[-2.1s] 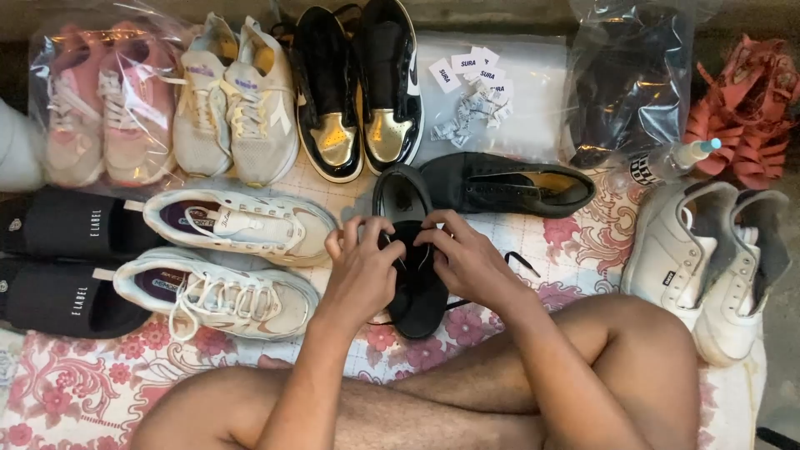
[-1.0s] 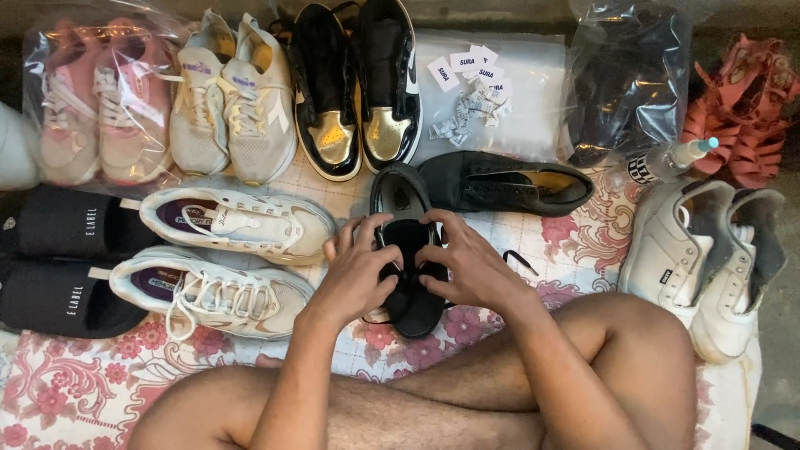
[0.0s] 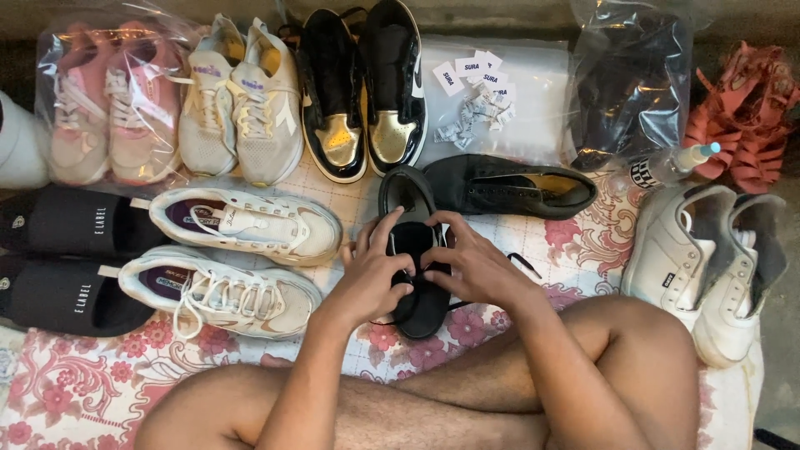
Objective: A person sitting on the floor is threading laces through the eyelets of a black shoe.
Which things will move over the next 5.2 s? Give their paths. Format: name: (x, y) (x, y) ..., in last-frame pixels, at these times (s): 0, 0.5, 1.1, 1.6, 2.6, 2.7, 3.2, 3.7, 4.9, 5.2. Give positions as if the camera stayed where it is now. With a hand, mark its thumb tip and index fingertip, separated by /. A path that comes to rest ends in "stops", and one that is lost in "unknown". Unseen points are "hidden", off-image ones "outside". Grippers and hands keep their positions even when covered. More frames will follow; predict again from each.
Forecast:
black canvas shoe: (414, 250) (414, 250) (414, 251) (410, 253) (412, 275) (413, 274) (405, 265) (404, 263) (400, 228) (401, 252)
black shoelace: (512, 257) (512, 257) (512, 258) (510, 257) (514, 284) (515, 283) (511, 280) (511, 281) (506, 259) (506, 263)
left hand: (408, 290)/(408, 280) (406, 274)/(407, 277) (409, 276)/(408, 273) (408, 274)/(404, 273) (413, 299)/(415, 276) (413, 302)/(414, 274) (408, 292)/(412, 268) (407, 290)/(409, 271) (404, 260)/(382, 225) (403, 280)/(405, 256)
right hand: (429, 277)/(429, 270) (427, 279)/(426, 274) (426, 279)/(429, 275) (418, 277)/(422, 273) (427, 303)/(419, 278) (428, 302)/(420, 278) (423, 308)/(417, 279) (418, 302)/(410, 281) unknown

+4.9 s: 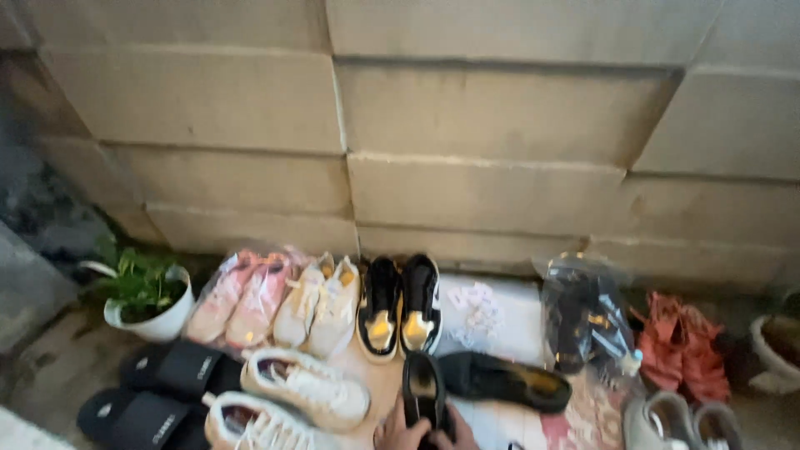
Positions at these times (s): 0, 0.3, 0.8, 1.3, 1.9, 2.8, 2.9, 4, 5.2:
black canvas shoe: (425, 402) (425, 411) (437, 381) (434, 374) (435, 375) (435, 378) (435, 380) (435, 408) (440, 404)
black shoelace: (515, 445) (507, 433) (508, 411) (503, 393) (505, 396) (508, 398) (510, 401) (513, 430) (466, 425)
left hand: (426, 434)/(411, 398) (424, 442)/(427, 420) (436, 414)/(439, 401) (421, 409)/(429, 398) (423, 411)/(431, 405) (429, 416)/(434, 408) (429, 419)/(433, 409) (424, 432)/(434, 400) outside

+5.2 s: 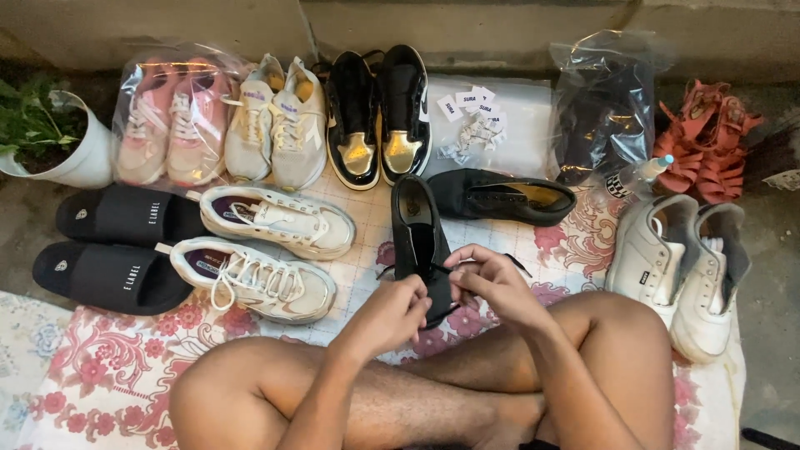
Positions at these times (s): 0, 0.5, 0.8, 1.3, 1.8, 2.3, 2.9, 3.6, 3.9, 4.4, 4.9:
black shoelace: (450, 267) (452, 257) (472, 255) (470, 247) (472, 285) (475, 240) (485, 262) (508, 257) (512, 261) stops
left hand: (422, 302)/(425, 306) (412, 258)/(419, 263) (406, 257)/(418, 251) (384, 251)/(401, 234) (535, 354)/(542, 357) (449, 307)/(445, 305) (413, 272)/(421, 268) (412, 268)/(403, 287) (412, 275)/(407, 293) (414, 287)/(409, 303) (411, 284)/(408, 288)
right hand: (458, 277)/(448, 262) (492, 263)/(483, 250) (507, 264)/(483, 227) (539, 234)/(538, 222) (456, 260)/(441, 299) (532, 221)/(526, 233) (503, 256)/(519, 273) (439, 279)/(440, 271) (439, 283)/(440, 277) (436, 291)/(442, 287) (437, 290)/(441, 286)

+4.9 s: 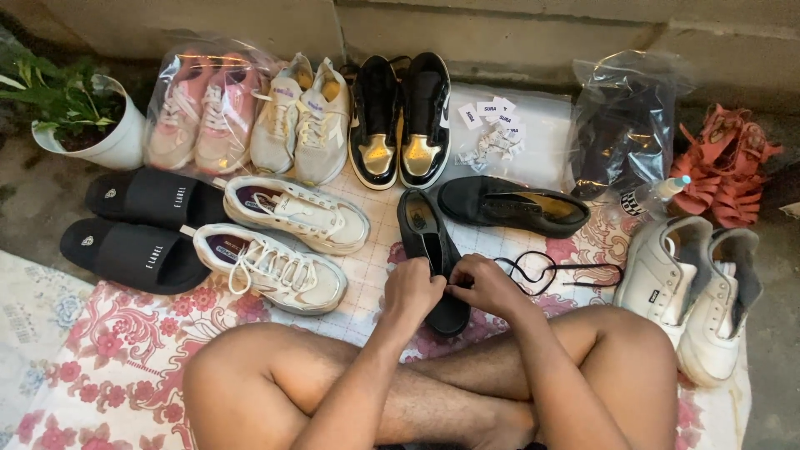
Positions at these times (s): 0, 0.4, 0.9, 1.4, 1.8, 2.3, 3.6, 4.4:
black canvas shoe: (432, 257) (433, 250) (433, 245) (435, 248) (435, 248) (435, 248) (434, 217) (434, 220)
black shoelace: (528, 270) (527, 260) (525, 258) (483, 263) (460, 252) (456, 264) (515, 258) (514, 262)
left hand: (427, 280)/(424, 285) (433, 266)/(431, 263) (453, 270)/(458, 265) (413, 231)/(413, 223) (378, 258)/(371, 271) (379, 247)/(369, 247) (436, 246)/(411, 207) (417, 261)/(408, 260)
right hand: (451, 289)/(456, 285) (453, 283)/(456, 279) (449, 283)/(460, 278) (471, 250)/(476, 261) (530, 219)/(531, 242) (478, 245)/(483, 236) (447, 244)/(460, 211) (449, 266)/(449, 266)

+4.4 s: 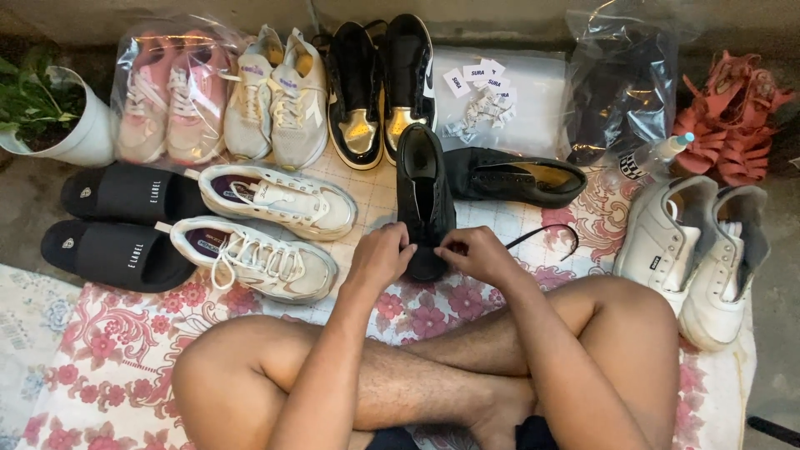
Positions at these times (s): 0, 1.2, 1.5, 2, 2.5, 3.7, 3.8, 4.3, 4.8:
black shoelace: (512, 244) (518, 241) (515, 244) (504, 244) (448, 285) stops
left hand: (411, 249)/(401, 249) (408, 247)/(396, 241) (415, 245)/(408, 242) (401, 217)/(402, 227) (393, 253)/(390, 259) (408, 222)/(408, 217) (406, 219)/(410, 211) (417, 242)/(402, 231) (423, 230)/(416, 231)
right hand: (444, 253)/(445, 253) (459, 249)/(459, 225) (444, 261)/(441, 246) (438, 272)/(440, 263) (441, 247)/(445, 241) (438, 247)/(443, 250) (439, 253)/(443, 254) (435, 255)/(438, 247) (433, 247)/(432, 241)

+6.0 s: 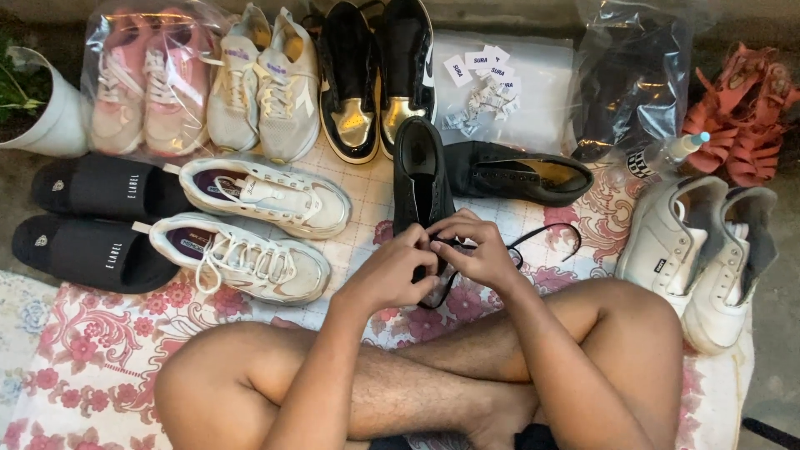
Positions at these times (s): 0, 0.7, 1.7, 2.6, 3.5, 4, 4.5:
black shoelace: (448, 288) (447, 280) (444, 291) (451, 290) (449, 250) (454, 237) (429, 256)
left hand: (432, 282)/(426, 284) (420, 225)/(415, 234) (408, 246)/(402, 246) (417, 230)/(416, 241) (385, 269)/(394, 284) (382, 246)/(374, 240) (412, 279)/(412, 282)
right hand: (434, 241)/(435, 246) (441, 243)/(444, 254) (430, 254)/(433, 251) (442, 244)/(446, 247) (493, 270)/(481, 283) (499, 228)/(496, 232) (448, 284)/(456, 287)

